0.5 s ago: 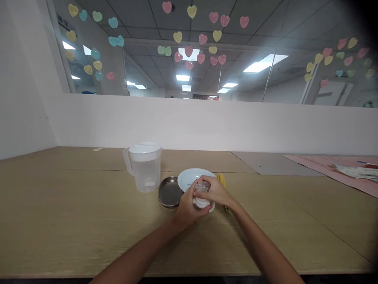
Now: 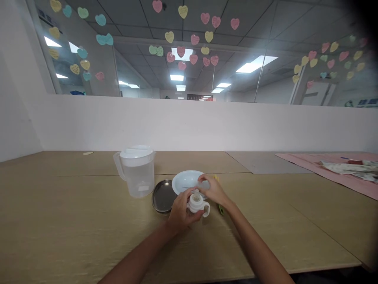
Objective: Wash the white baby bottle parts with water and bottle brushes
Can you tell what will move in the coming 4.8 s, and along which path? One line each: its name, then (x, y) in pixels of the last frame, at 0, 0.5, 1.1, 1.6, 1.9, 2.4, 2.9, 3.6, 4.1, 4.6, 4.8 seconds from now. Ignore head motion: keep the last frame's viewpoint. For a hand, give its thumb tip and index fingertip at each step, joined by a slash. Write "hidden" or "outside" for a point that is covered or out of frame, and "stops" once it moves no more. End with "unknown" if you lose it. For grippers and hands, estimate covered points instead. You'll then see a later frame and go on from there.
baby bottle with white handles: (198, 211) (198, 211) (198, 210) (199, 209) (199, 209) (198, 210) (196, 213) (198, 218) stops
clear bottle cap: (204, 185) (203, 191) (223, 177) (217, 177) (213, 177) (206, 177) hidden hidden hidden hidden hidden
white screw collar ring: (196, 202) (197, 202) (197, 201) (198, 201) (198, 200) (198, 201) (197, 200) (198, 202) (201, 199) (207, 185) (216, 176)
clear nipple with weighted straw: (196, 195) (197, 196) (197, 195) (198, 194) (198, 194) (198, 194) (198, 193) (198, 195) (203, 192) (211, 181) (221, 175)
left hand: (201, 210)/(195, 190) (203, 212)/(195, 189) (202, 210)/(197, 192) (203, 211)/(198, 193) (203, 211)/(198, 193) (203, 211)/(198, 193) (205, 217)/(196, 193) (203, 220)/(197, 186) (206, 217)/(196, 185) stops
right hand: (198, 186)/(199, 181) (203, 180)/(200, 190) (227, 177)/(224, 172) unknown

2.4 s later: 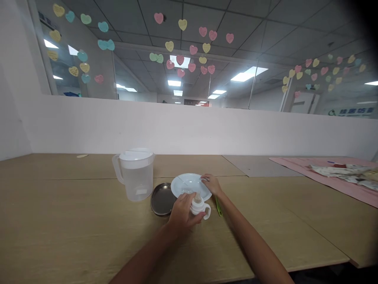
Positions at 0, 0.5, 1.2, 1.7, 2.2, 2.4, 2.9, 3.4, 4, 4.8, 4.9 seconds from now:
baby bottle with white handles: (198, 211) (197, 214) (199, 220) (201, 218) (199, 218) (199, 219) (198, 217) (199, 220) stops
white screw collar ring: (198, 203) (197, 202) (199, 205) (202, 202) (208, 188) (216, 179) (205, 185) (203, 188) (205, 187) (203, 207) (203, 208)
clear nipple with weighted straw: (198, 196) (198, 195) (198, 198) (203, 194) (211, 183) (220, 178) (208, 184) (206, 186) (210, 185) (205, 201) (206, 201)
left hand: (203, 213)/(198, 196) (205, 219)/(196, 196) (204, 222)/(196, 188) (206, 220)/(195, 187) (206, 219)/(195, 187) (206, 219)/(195, 187) (206, 216)/(195, 186) (204, 211)/(196, 188) (192, 198)/(194, 192) (202, 208)/(204, 194) (202, 209)/(205, 194)
right hand: (203, 179)/(201, 178) (189, 207)/(193, 200) (206, 201)/(201, 189) (209, 188)/(199, 194) (210, 189)/(205, 179) (219, 179)/(216, 172) (206, 182)/(208, 176) (200, 186)/(200, 180) (209, 182)/(205, 180) (205, 199)/(198, 191) (207, 199)/(198, 191)

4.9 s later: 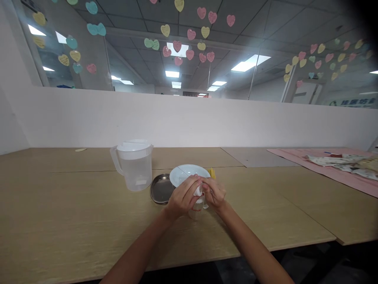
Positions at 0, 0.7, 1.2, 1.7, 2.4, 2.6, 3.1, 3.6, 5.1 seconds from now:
white screw collar ring: (198, 191) (183, 179) (190, 186) stops
clear nipple with weighted straw: (203, 188) (205, 174) (202, 175) (201, 176) hidden hidden hidden hidden hidden
translucent lidded pitcher: (136, 165) (136, 165) (136, 165) (135, 164) (151, 157) (154, 158) (156, 158) (157, 159) (172, 166)
left hand: (199, 195)/(201, 181) (186, 181)/(181, 170) (181, 178)/(178, 170) (150, 167)/(122, 168) (159, 170)/(136, 157) (160, 171)/(144, 156) unknown
right hand: (204, 186)/(196, 180) (204, 172)/(205, 173) (204, 176)/(202, 174) (204, 175)/(201, 177) (203, 175)/(201, 177) (204, 175)/(201, 176) (204, 175)/(201, 176) (204, 175)/(202, 176) (189, 194)/(192, 190)

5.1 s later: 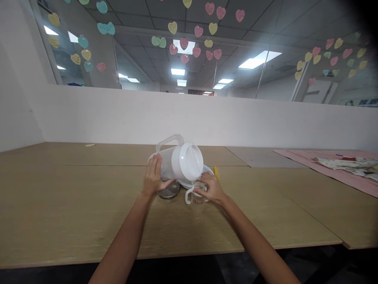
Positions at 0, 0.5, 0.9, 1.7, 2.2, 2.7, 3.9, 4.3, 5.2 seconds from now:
translucent lidded pitcher: (177, 163) (178, 164) (179, 165) (149, 154) (143, 158) (143, 162) stops
yellow sponge brush with green handle: (216, 174) (216, 174) (216, 174) (216, 174) (216, 174) (220, 180) (202, 164) (201, 165) (200, 170)
left hand: (174, 178)/(161, 158) (173, 178)/(162, 159) (173, 180)/(163, 160) (159, 164)/(133, 158) (154, 165)/(128, 164) (166, 167)/(142, 157) (187, 174)/(184, 169) (180, 168)/(180, 166) (181, 170)/(182, 168)
right hand: (193, 191)/(197, 186) (194, 187)/(197, 186) (195, 187)/(198, 187) (195, 186)/(196, 186) (218, 168)/(214, 170) (213, 180)/(216, 182) (211, 173)/(206, 168) (210, 174)/(205, 168) (210, 175)/(205, 174)

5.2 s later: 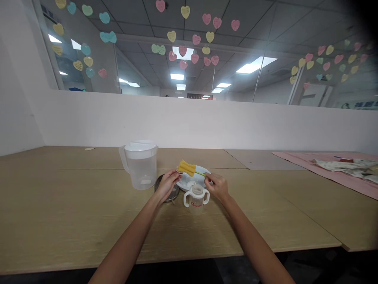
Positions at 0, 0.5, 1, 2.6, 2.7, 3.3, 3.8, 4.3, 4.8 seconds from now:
clear nipple with weighted straw: (177, 172) (175, 171) (170, 166) (169, 181) (169, 182) (168, 184) (167, 177) (171, 175) hidden
yellow sponge brush with green handle: (196, 172) (195, 174) (192, 170) (192, 172) (192, 172) (193, 171) (195, 169) (200, 165) (212, 165)
left hand: (179, 173)/(180, 171) (175, 169)/(176, 176) (173, 168)/(174, 165) (169, 186)/(172, 178) (168, 189)/(172, 180) (166, 191)/(169, 189) (165, 179)/(168, 179) (172, 171)/(173, 170) (179, 170)/(180, 172)
right hand: (208, 178)/(203, 176) (207, 179)/(203, 178) (206, 177)/(201, 172) (207, 177)/(202, 173) (207, 176)/(201, 173) (208, 176)/(203, 172) (209, 175)/(204, 172) (214, 173)/(210, 170) (223, 173)/(220, 171)

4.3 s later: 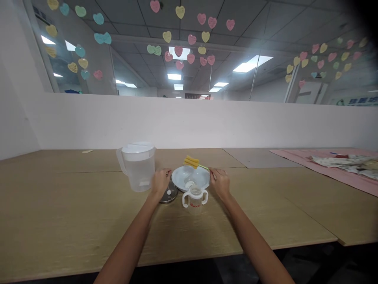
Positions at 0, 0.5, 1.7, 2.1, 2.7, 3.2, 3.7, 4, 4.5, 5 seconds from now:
clear bottle cap: hidden hidden (179, 172) (184, 175) (187, 173) (183, 171) (187, 171) stops
yellow sponge brush with green handle: (198, 165) (210, 165) (201, 168) (197, 176) stops
left hand: (170, 171)/(171, 170) (177, 171)/(179, 172) (181, 174)/(178, 165) (184, 177)/(183, 169) (186, 180)/(185, 169) (181, 177)/(179, 165) (186, 179)/(184, 167) stops
right hand: (212, 172)/(208, 169) (222, 172)/(218, 170) (214, 174)/(211, 173) (209, 178)/(209, 177) (205, 177)/(209, 178) (203, 179)/(211, 182) stops

